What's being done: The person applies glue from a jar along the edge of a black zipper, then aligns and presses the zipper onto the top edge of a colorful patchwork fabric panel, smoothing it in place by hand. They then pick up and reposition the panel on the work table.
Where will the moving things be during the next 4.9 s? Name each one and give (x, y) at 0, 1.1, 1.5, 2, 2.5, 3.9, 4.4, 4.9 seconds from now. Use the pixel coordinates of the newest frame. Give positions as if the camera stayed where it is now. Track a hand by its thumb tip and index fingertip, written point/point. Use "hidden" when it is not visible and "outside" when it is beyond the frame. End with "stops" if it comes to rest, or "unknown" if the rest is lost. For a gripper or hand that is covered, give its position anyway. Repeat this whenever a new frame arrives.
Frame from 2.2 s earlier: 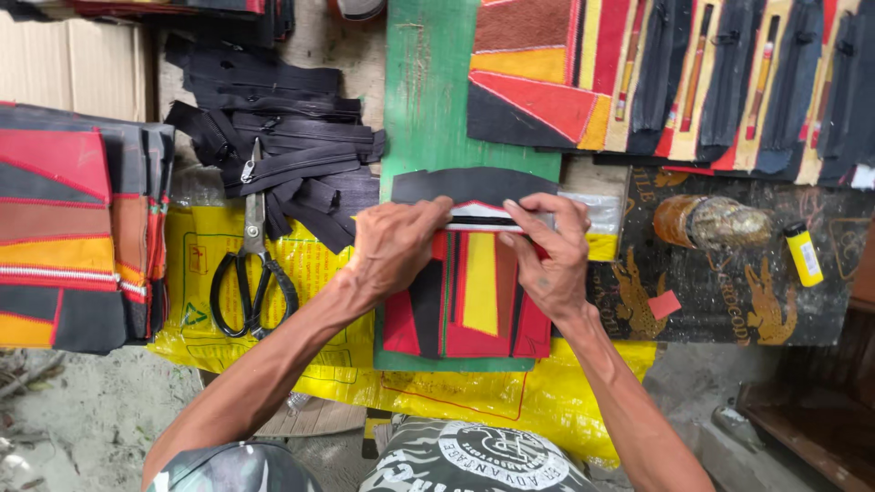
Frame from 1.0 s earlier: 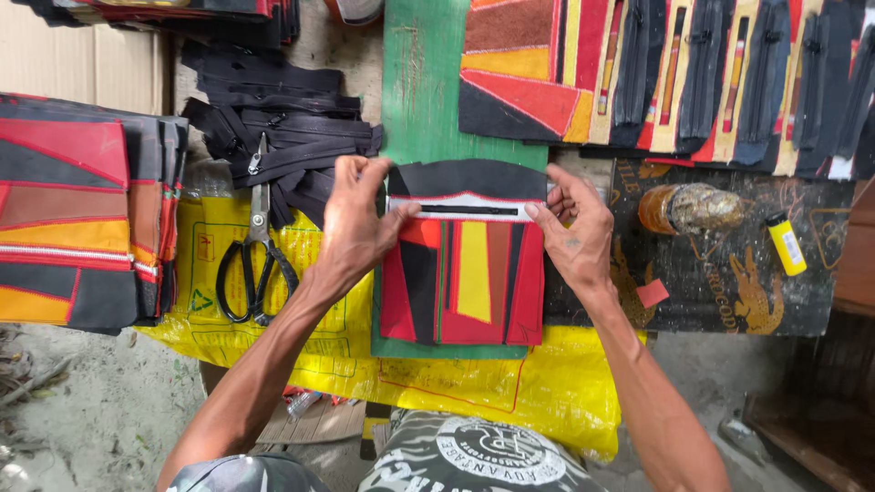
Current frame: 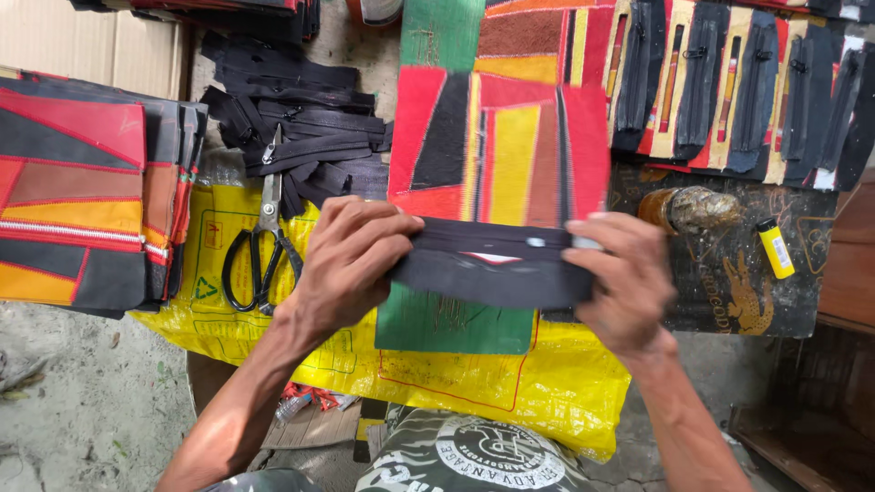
patchwork panel with white slotted strip: (498, 184) (473, 178) (477, 174) (479, 180) stops
left hand: (389, 257)/(403, 238) (424, 292)/(410, 250) (479, 217)/(465, 198) (481, 225)/(466, 208) (448, 222)/(429, 198) (488, 325)/(482, 277) (450, 325)/(433, 273) (440, 292)/(429, 252)
right hand: (576, 256)/(573, 248) (531, 280)/(524, 252) (497, 217)/(523, 194) (495, 227)/(524, 198) (519, 237)/(538, 207) (523, 286)/(508, 259) (540, 283)/(529, 260) (539, 271)/(541, 250)

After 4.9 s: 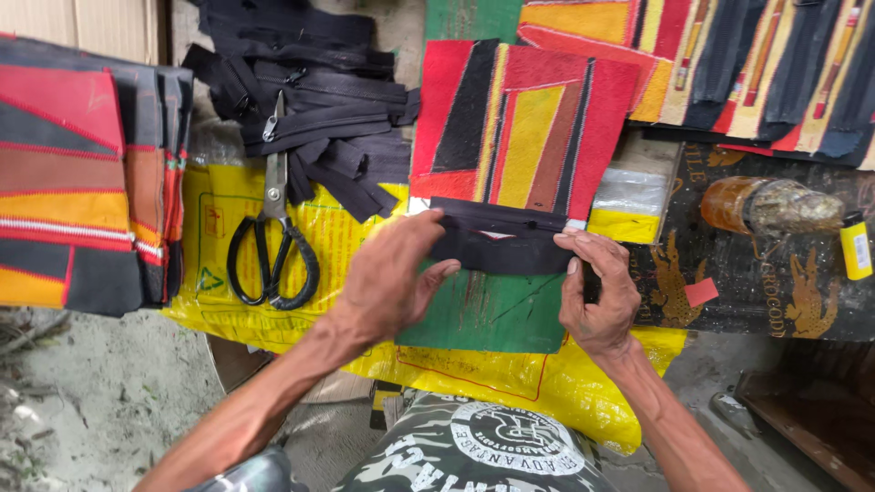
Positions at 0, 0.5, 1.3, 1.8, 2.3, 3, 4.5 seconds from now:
patchwork panel with white slotted strip: (513, 156) (510, 155) (515, 157) (511, 156) (516, 150) (65, 162) (34, 185)
left hand: (462, 277)/(451, 234) (513, 308)/(501, 242) (475, 299)/(472, 234) (466, 265)/(438, 211) (461, 230)/(431, 181) (76, 243)/(30, 206) outside
right hand: (571, 257)/(578, 238) (559, 257)/(557, 221) (569, 274)/(563, 233) (587, 180)/(639, 134) (561, 183)/(637, 106) (568, 227)/(613, 178) (62, 231)/(201, 110)

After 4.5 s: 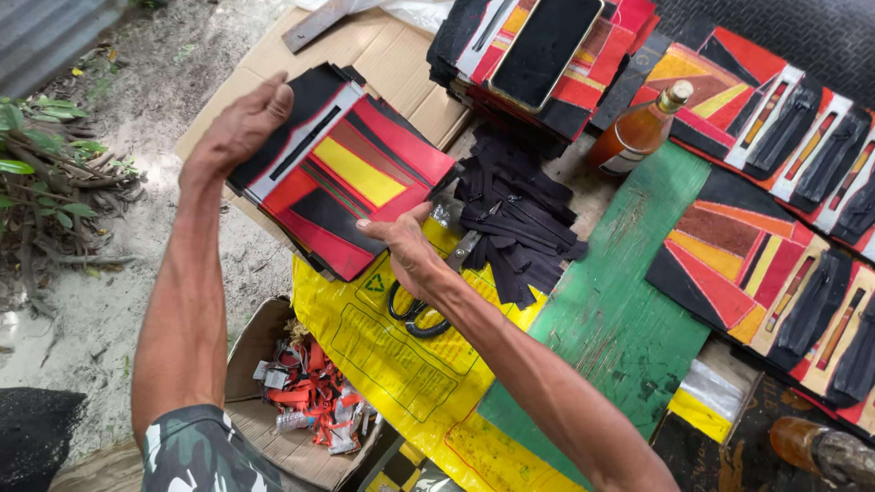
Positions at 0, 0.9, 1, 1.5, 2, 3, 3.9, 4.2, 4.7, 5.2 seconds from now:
patchwork panel with white slotted strip: (342, 171) (362, 180) stops
black zipper: (812, 309) (812, 309) (812, 309) (837, 310) (804, 340) (698, 318) (633, 344) (634, 342) (628, 330) (643, 335)
left hand: (305, 70)/(295, 49) (696, 283)/(711, 266) (742, 270)/(763, 252) (743, 272)/(763, 258) (754, 253)/(757, 314) (643, 324)/(642, 312) (596, 343)/(597, 338) (592, 333)/(592, 331) (556, 261)/(567, 251) (635, 302)/(692, 276)
right hand: (334, 201)/(429, 183) (762, 320)/(788, 307) (794, 297)/(821, 283) (824, 262)/(855, 241) (802, 351)/(799, 344) (670, 336)/(678, 308) (623, 364)/(639, 336) (609, 354)/(636, 324) (620, 361)/(645, 337) (672, 377)/(706, 361)

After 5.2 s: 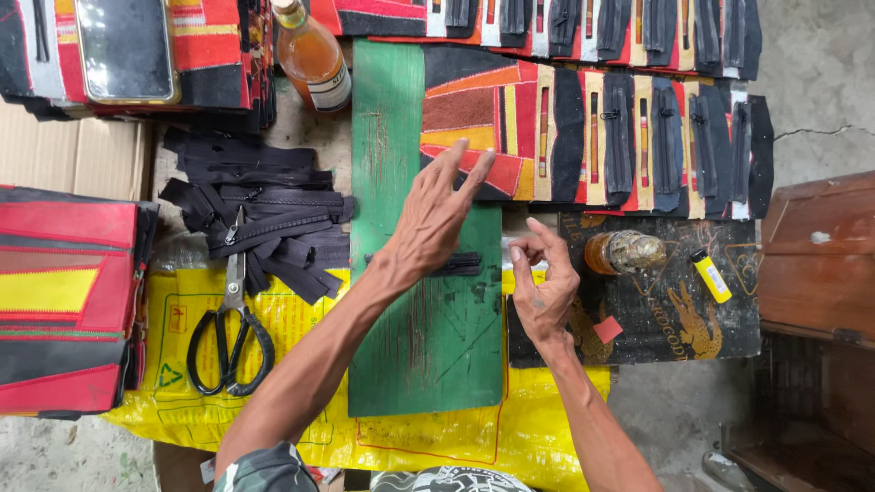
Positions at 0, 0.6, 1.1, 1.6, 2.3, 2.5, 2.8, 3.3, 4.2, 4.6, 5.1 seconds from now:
patchwork panel with beige slotted strip: (500, 126) (505, 114) (503, 250) (432, 365) (432, 320) (433, 316) (433, 312) stops
left hand: (454, 207)/(479, 156) (459, 175)/(466, 166) (350, 293)/(357, 276) (391, 370)/(391, 347) (390, 317)/(389, 298) (394, 312)/(391, 294) (394, 309)/(392, 293) (393, 309)/(392, 292) (394, 309)/(391, 296) (388, 299)/(391, 290) (384, 290)/(388, 284)
right hand: (516, 250)/(531, 221) (521, 266)/(534, 238) (635, 297)/(560, 248) (487, 349)/(486, 322) (502, 276)/(505, 259) (498, 268)/(504, 252) (495, 270)/(504, 244) (493, 270)/(505, 245) (492, 269)/(504, 247) (491, 268)/(509, 244) (479, 276)/(479, 266)

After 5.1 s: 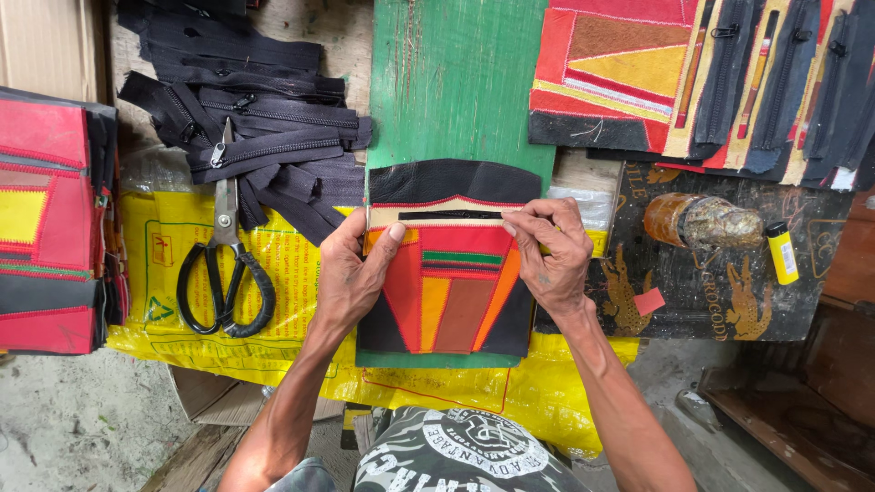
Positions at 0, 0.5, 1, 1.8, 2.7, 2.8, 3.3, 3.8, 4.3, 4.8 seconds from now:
patchwork panel with beige slotted strip: (451, 260) (451, 260) (459, 268) (458, 270) (456, 267) (456, 268) (461, 269) stops
black zipper: (451, 215) (451, 215) (451, 215) (468, 221) (457, 222) (456, 222) (464, 222) (474, 230) (478, 229) (407, 202)
left hand: (399, 228)/(403, 220) (400, 229)/(404, 222) (372, 215)/(415, 230) (439, 245)/(436, 214) (412, 219)/(414, 196) (413, 220)/(415, 198) (445, 252)/(446, 206) (471, 240)/(483, 199) (474, 244)/(484, 210) (470, 238)/(467, 205)

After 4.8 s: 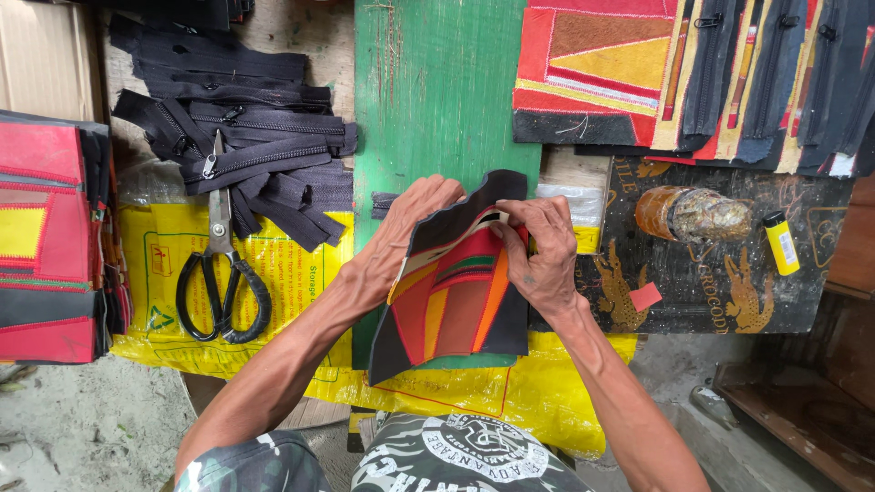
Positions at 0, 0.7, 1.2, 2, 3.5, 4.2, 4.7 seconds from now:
black zipper: (386, 205) (460, 229) (456, 227) (451, 231) (439, 225) (450, 221) (448, 221)
left hand: (464, 239)/(460, 206) (464, 240)/(459, 220) (462, 232)/(464, 200) (441, 231)/(445, 195) (397, 252)/(391, 209) (409, 237)/(403, 199) (381, 221)/(395, 206)
right hand: (499, 223)/(501, 203) (499, 226)/(502, 204) (497, 224)/(506, 204) (498, 224)/(500, 218) (481, 229)/(479, 211) (490, 226)/(488, 207) (489, 228)/(485, 207)

